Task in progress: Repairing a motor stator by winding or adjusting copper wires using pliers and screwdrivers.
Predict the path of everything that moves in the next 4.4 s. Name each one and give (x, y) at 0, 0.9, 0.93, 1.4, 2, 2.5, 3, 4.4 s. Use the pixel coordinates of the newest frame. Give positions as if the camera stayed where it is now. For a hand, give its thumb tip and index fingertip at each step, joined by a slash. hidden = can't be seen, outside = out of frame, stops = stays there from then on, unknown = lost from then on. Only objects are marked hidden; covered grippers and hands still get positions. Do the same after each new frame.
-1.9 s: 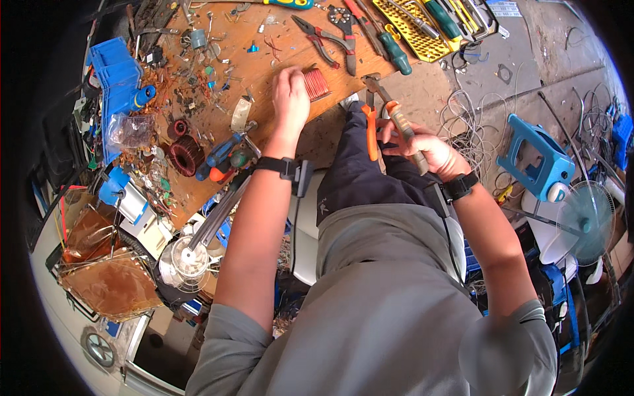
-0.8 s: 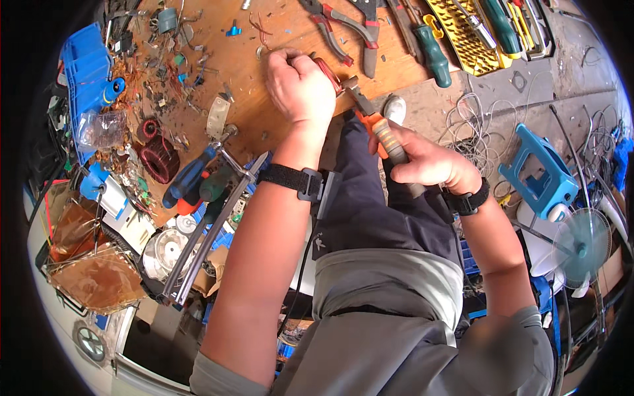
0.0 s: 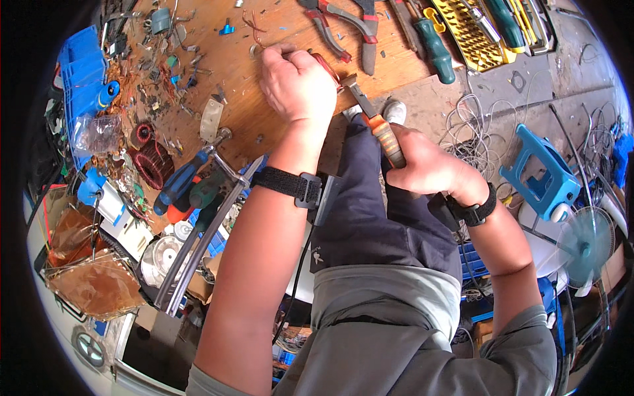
right hand: (392, 175)/(378, 142) (392, 169)/(388, 152) (393, 170)/(390, 153) (398, 170)/(398, 156) (396, 166)/(385, 124) (393, 171)/(389, 145) (382, 169)/(379, 134) (391, 168)/(379, 138)

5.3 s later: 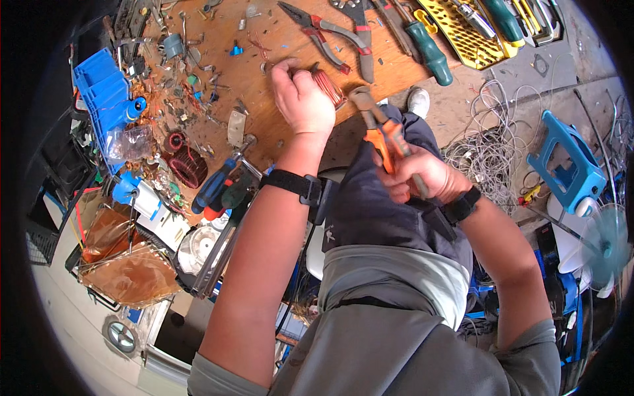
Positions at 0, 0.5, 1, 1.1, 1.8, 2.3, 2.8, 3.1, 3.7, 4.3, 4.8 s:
copper wire coil: (326, 88) (324, 92) (335, 81) (337, 81) (330, 93) (322, 103) (290, 114) (265, 92) (268, 84) (261, 124) (164, 369)
orange-handled cutters: (382, 135) (400, 136) (452, 121) (469, 104) outside outside stops
red and grey needle-nose pliers: (315, 27) (315, 27) (315, 27) (315, 27) (315, 27) (313, 28) (350, 28) (404, 201) (523, 283) (464, 331) hidden
left hand: (297, 72)/(295, 65) (297, 73)/(296, 64) (310, 65)/(307, 60) (312, 64)/(310, 60) (341, 112)/(305, 76) (338, 119)/(306, 91) (262, 103)/(293, 90) (226, 77)/(269, 62) (180, 43)/(259, 2) (176, 74)/(280, 31) outside/(46, 151)
right hand: (392, 178)/(378, 156) (411, 176)/(401, 153) (447, 174)/(457, 132) (463, 160)/(480, 117) (482, 1)/outside (346, 39)/(346, 21) (381, 44)/(384, 31) (477, 213)/(412, 150) (517, 259)/(461, 218) (505, 274)/(460, 221) unknown

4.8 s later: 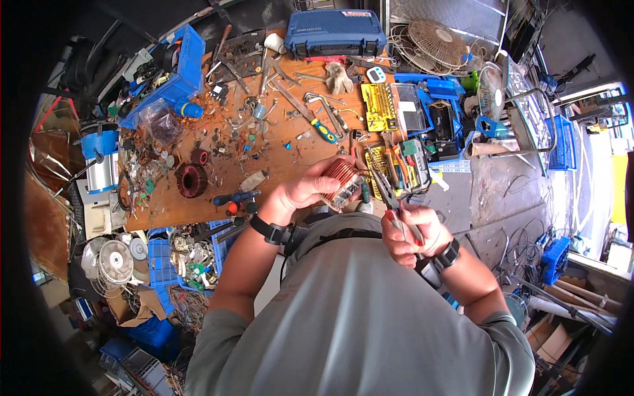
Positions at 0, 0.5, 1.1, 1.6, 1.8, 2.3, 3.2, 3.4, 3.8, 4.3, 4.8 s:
copper wire coil: (342, 183) (329, 163) (346, 188) (353, 199) (351, 192) (348, 205) (356, 194) (359, 194) (350, 193) (355, 194) (344, 185)
red and grey needle-nose pliers: (393, 206) (410, 195) (408, 187) (401, 207) (397, 200) (401, 197) (408, 187) (408, 186) (401, 187) (399, 190) (421, 166)
left hand: (336, 179)/(361, 165) (347, 186)/(345, 139) (364, 222)/(369, 167) (357, 217)/(370, 181) (355, 206)/(362, 173) (349, 231)/(367, 195) (361, 212)/(372, 177) (359, 201)/(369, 170) (358, 215)/(366, 178) (360, 217)/(369, 184) (352, 214)/(364, 182)
right hand: (405, 206)/(398, 235) (411, 227)/(389, 206) (422, 173)/(424, 146) (401, 216)/(413, 213) (399, 212)/(414, 208) (414, 188)/(420, 171) (427, 181)/(433, 162) (427, 179)/(433, 166) (422, 181)/(424, 166) (417, 184)/(422, 174) (440, 165)/(443, 150)

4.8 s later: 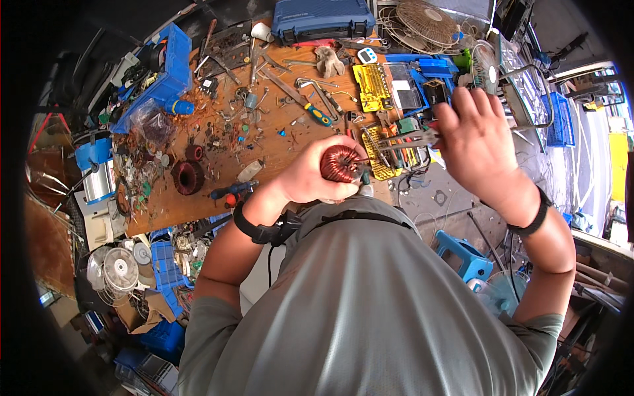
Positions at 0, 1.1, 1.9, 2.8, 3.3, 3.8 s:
copper wire coil: (342, 164) (361, 197) (360, 204) (357, 168) (347, 165) (352, 176)
red and grey needle-nose pliers: (421, 138) (400, 191) (401, 186) (396, 184) (389, 162) (393, 188)
left hand: (352, 194)/(362, 160) (356, 218)/(376, 188) (356, 220)/(374, 191) (359, 181)/(368, 153) (356, 188)/(368, 160) (352, 187)/(363, 159)
right hand: (440, 138)/(442, 121) (405, 202)/(421, 196) (418, 181)/(420, 167) (396, 205)/(411, 205) (408, 161)/(412, 148) (393, 205)/(405, 201)

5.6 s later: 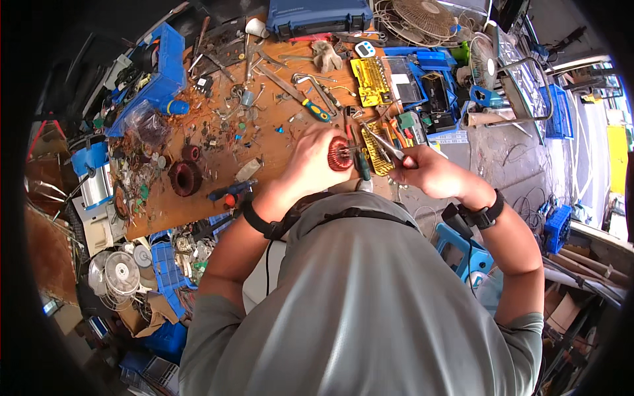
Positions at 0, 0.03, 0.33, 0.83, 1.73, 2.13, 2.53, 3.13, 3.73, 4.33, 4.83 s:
copper wire coil: (341, 154) (336, 155) (301, 175) (285, 194) (296, 175) (299, 173) (300, 166) (305, 178) stops
red and grey needle-nose pliers: (395, 152) (394, 152) (352, 152) (312, 136) (333, 147) (338, 153) (333, 152) (326, 149) stops
left hand: (348, 163)/(343, 139) (343, 165)/(338, 142) (315, 181)/(302, 164) (298, 197)/(283, 185) (305, 177)/(293, 170) (296, 167)/(296, 161) (307, 168)/(292, 154) (308, 185)/(299, 167) stops
right hand: (388, 177)/(403, 180) (388, 176)/(401, 179) (356, 162)/(363, 163) (316, 142)/(325, 146) (337, 158)/(348, 154) (345, 164)/(352, 163) (341, 163)/(346, 160) (376, 161)/(381, 149) (389, 148)/(401, 133) (376, 159)/(384, 149) (385, 150)/(391, 141)

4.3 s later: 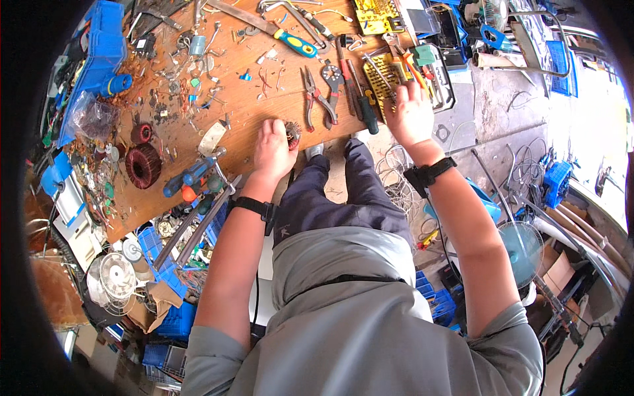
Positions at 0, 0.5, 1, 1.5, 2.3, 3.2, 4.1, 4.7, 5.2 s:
black and yellow screwdriver: hidden hidden (427, 78) (418, 88) (332, 154) (303, 149) (371, 126) (422, 69) (421, 70)
right hand: (387, 105)/(397, 92) (399, 93)/(406, 81) (422, 84)/(428, 86) (412, 102)/(420, 88) (342, 169)/(347, 163) (301, 184)/(310, 164) (377, 145)/(384, 137) (422, 89)/(433, 75) (401, 92)/(427, 80)

